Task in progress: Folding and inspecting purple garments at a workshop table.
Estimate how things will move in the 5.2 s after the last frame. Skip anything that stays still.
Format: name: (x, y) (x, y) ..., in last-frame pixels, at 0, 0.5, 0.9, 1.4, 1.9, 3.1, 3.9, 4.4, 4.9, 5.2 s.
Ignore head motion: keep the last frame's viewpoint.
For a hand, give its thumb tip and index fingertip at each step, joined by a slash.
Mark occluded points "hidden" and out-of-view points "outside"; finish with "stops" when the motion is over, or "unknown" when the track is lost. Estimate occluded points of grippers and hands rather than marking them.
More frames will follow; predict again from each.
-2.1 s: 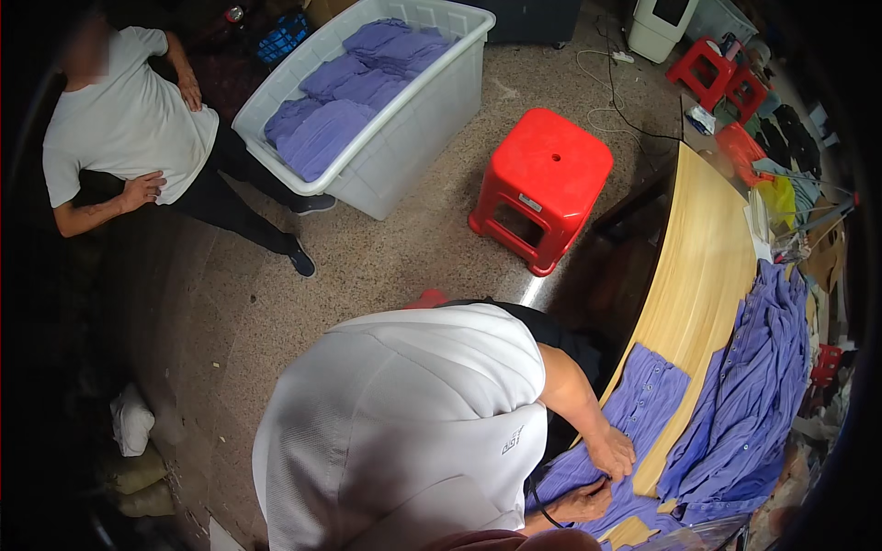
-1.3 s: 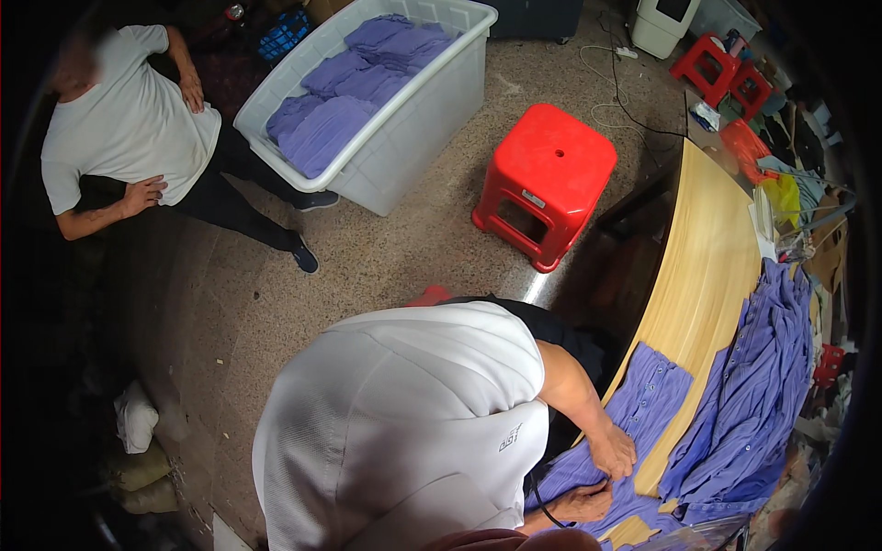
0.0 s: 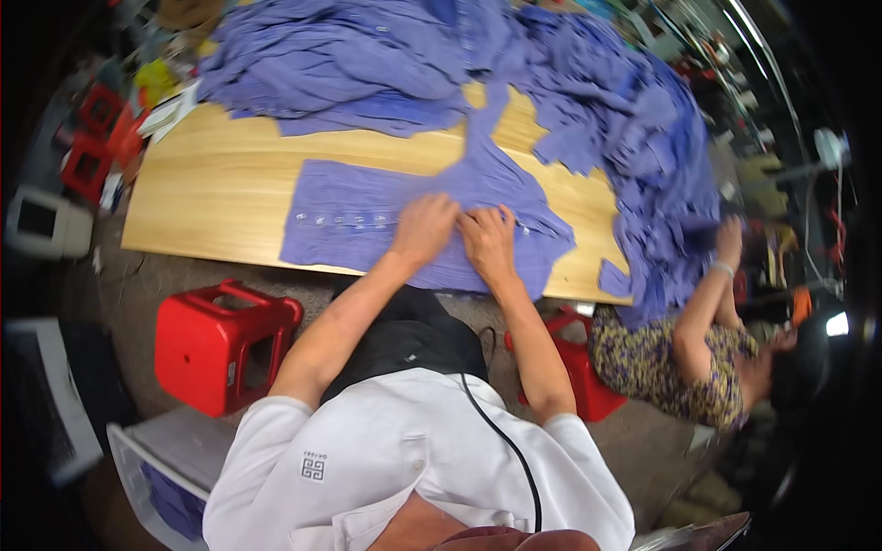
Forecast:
purple ribbed cardigan with metal hooks: (434, 223) (441, 200) (427, 200) (422, 200) (432, 214) (443, 232) (443, 226) (443, 216) (439, 203) (436, 205)
left hand: (454, 222)/(453, 216) (485, 209)/(477, 207) (486, 207)/(476, 205) (483, 208)/(475, 206) (492, 234)/(487, 225) (472, 227)/(475, 221) (474, 246)/(482, 235) (509, 237)/(506, 231) (512, 227)/(508, 224) (513, 225)/(506, 220)
right hand: (467, 229)/(462, 218) (486, 217)/(491, 208) (478, 219)/(478, 206) (479, 221)/(478, 208) (495, 231)/(495, 217) (481, 239)/(482, 234) (492, 249)/(493, 240) (521, 232)/(525, 222) (522, 231)/(525, 224) (504, 236)/(507, 227)

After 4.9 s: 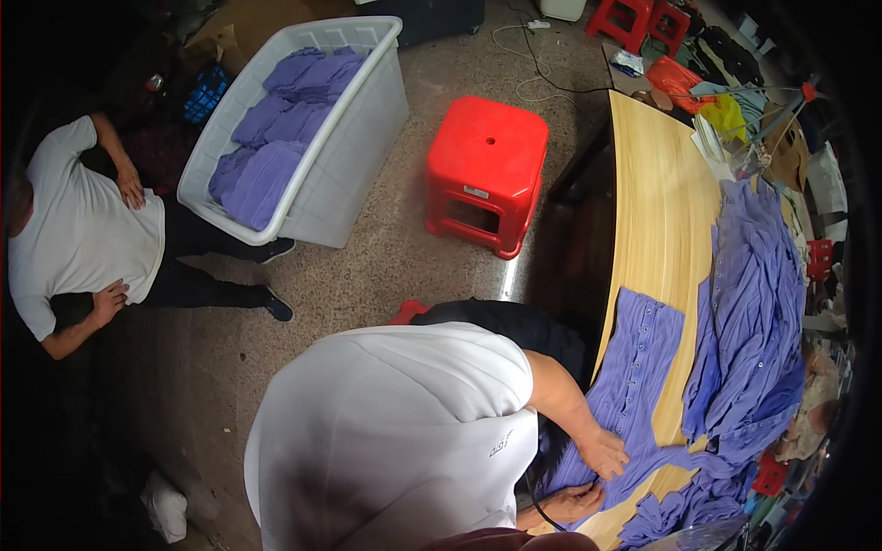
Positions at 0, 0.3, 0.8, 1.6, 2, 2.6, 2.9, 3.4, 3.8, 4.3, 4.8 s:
purple ribbed cardigan with metal hooks: (623, 410) (622, 409) (618, 404) (612, 415) (622, 406) (605, 423) (609, 437) (610, 430) (607, 435) stops
left hand: (597, 474)/(600, 471) (599, 474)/(603, 468) (596, 476)/(601, 470) (591, 469)/(593, 464) (577, 480)/(588, 468) (583, 469)/(588, 467) (590, 464)/(599, 470) stops
right hand: (595, 483)/(600, 485) (595, 470)/(601, 471) (591, 473)/(599, 474) (592, 476)/(593, 478) (592, 481)/(591, 482) (577, 476)/(583, 475) (577, 470)/(587, 475) (581, 484)/(592, 487) (577, 495)/(587, 497) (582, 465)/(587, 470) (579, 469)/(583, 472)

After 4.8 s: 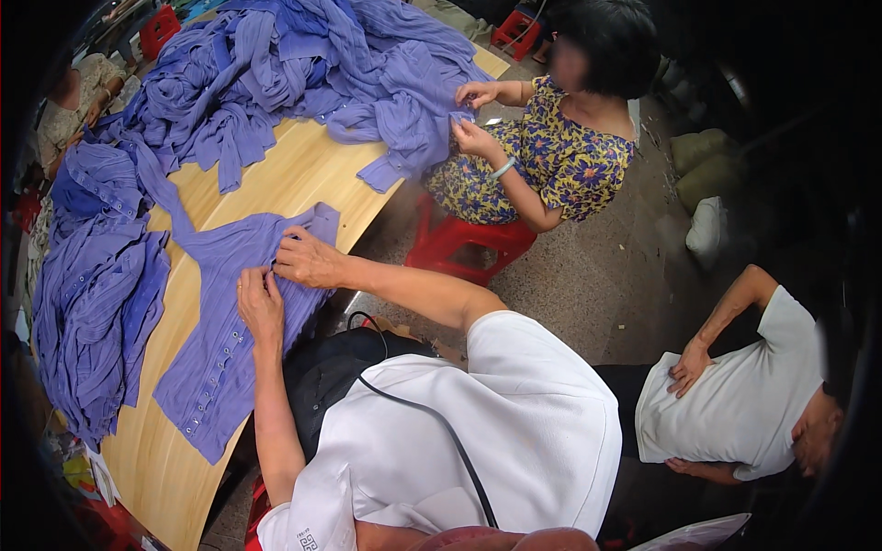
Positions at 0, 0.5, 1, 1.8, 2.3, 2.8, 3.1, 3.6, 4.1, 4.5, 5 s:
left hand: (268, 274)/(265, 271) (271, 277)/(271, 272) (290, 285)/(285, 270) (285, 258)/(285, 254) (300, 271)/(292, 252) (300, 246)/(297, 238) (296, 243)/(295, 239) (297, 241)/(296, 238) (298, 243)/(299, 242) (314, 253)/(308, 239) (309, 227)/(305, 225)
right hand: (286, 276)/(283, 269) (287, 272)/(288, 266) (303, 265)/(295, 260) (298, 255)/(295, 250) (317, 249)/(308, 240) (319, 245)/(308, 239) (313, 241)/(305, 238) (314, 237)/(306, 235) (316, 236)/(311, 234) (334, 232)/(319, 228) (325, 229)/(317, 222)

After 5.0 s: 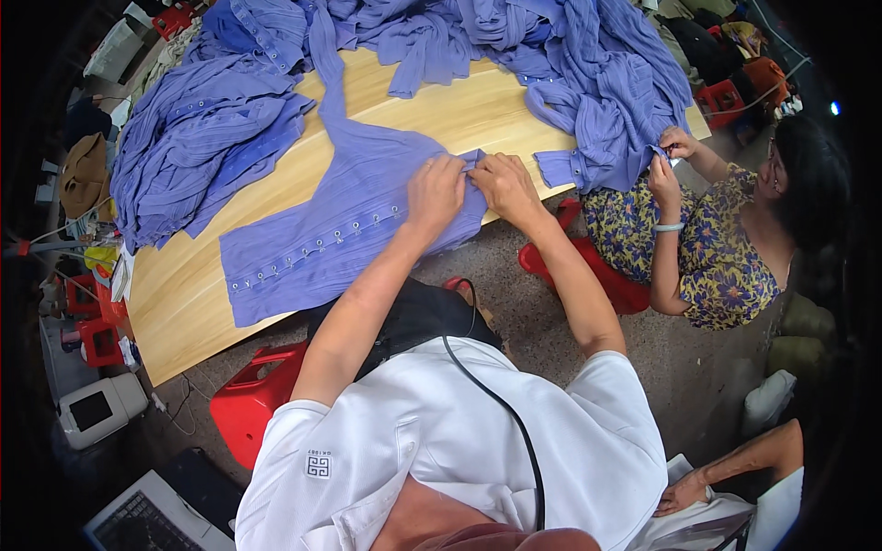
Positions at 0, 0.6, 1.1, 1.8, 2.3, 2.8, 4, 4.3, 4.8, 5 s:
purple ribbed cardigan with metal hooks: (361, 223) (358, 221) (361, 220) (359, 227) (329, 214) (330, 212) (328, 215) (313, 220) stops
left hand: (463, 174)/(461, 170) (460, 177)/(460, 174) (466, 176)/(465, 173) (421, 223)/(419, 191) (274, 254)/(234, 231) (270, 265)/(233, 236) (251, 270)/(226, 248) (391, 309)/(350, 233) (327, 346)/(338, 342) (304, 342)/(314, 337)
right hand: (477, 185)/(473, 173) (480, 184)/(477, 177) (477, 178)/(479, 173) (462, 172)/(473, 151) (392, 162)/(389, 116) (414, 184)/(402, 129) (454, 265)/(458, 270) (378, 258)/(373, 246) (406, 240)/(394, 220) (415, 274)/(396, 245)

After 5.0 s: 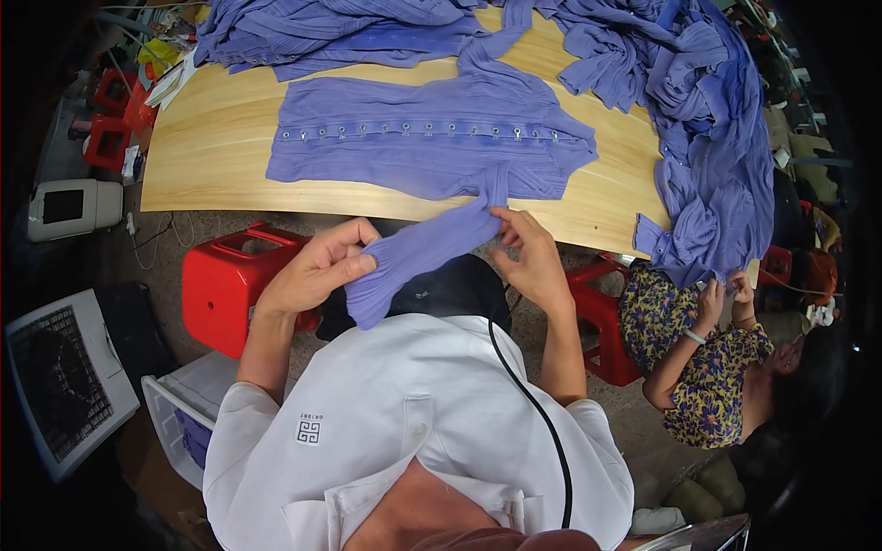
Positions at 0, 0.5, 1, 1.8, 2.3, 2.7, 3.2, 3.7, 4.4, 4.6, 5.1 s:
purple ribbed cardigan with metal hooks: (438, 135) (444, 129) (404, 140) (385, 149) (411, 136) (415, 128) (420, 130) (427, 131) (426, 142) (434, 140) (443, 140)
left hand: (373, 257)/(380, 256) (319, 256)/(336, 199) (316, 238)/(321, 197) (265, 296)/(259, 282) (216, 203)/(217, 179) (255, 156)/(262, 135) (219, 294)/(228, 283) (327, 198)/(329, 188) (275, 189)/(287, 189) (240, 256)/(252, 262) (237, 182)/(250, 186)
right hand: (492, 248)/(492, 212) (515, 197)/(513, 169) (525, 192)/(529, 171) (515, 185)/(523, 169) (538, 203)/(536, 193) (509, 180)/(513, 168) (488, 185)/(496, 170) (500, 231)/(499, 223) (496, 240)/(491, 216) (485, 252)/(490, 224) (521, 214)/(520, 197)

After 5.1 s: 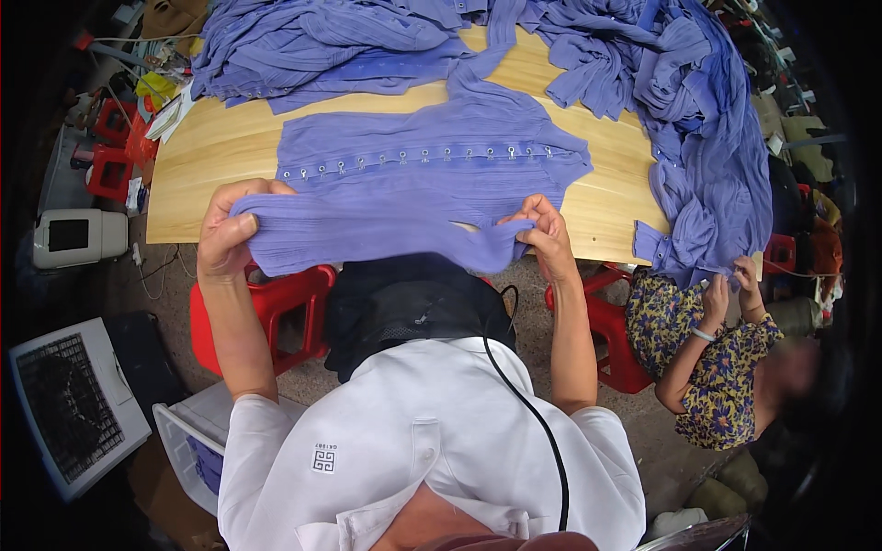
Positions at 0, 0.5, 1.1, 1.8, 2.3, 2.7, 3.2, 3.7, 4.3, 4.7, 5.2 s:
purple ribbed cardigan with metal hooks: (434, 165) (438, 165) (421, 159) (399, 168) (399, 164) (428, 153) (442, 152) (421, 169) (404, 171) (441, 141) (400, 161)
left hand: (238, 217)/(251, 221) (169, 262)/(194, 235) (255, 186)/(255, 161) (203, 214)/(201, 200) (290, 167)/(288, 161) (288, 167)/(273, 153) (338, 185)/(335, 145) (356, 190)/(344, 149) (483, 193)/(490, 146) (548, 223)/(555, 187) (490, 185)/(486, 156)
right hand: (518, 232)/(516, 215) (465, 237)/(471, 216) (479, 200)/(501, 190) (479, 195)/(483, 200) (523, 164)/(524, 167) (524, 149)/(532, 149) (506, 159)/(512, 157) (482, 196)/(496, 154) (515, 45)/(528, 43) (540, 42)/(538, 39) (415, 68)/(385, 55)

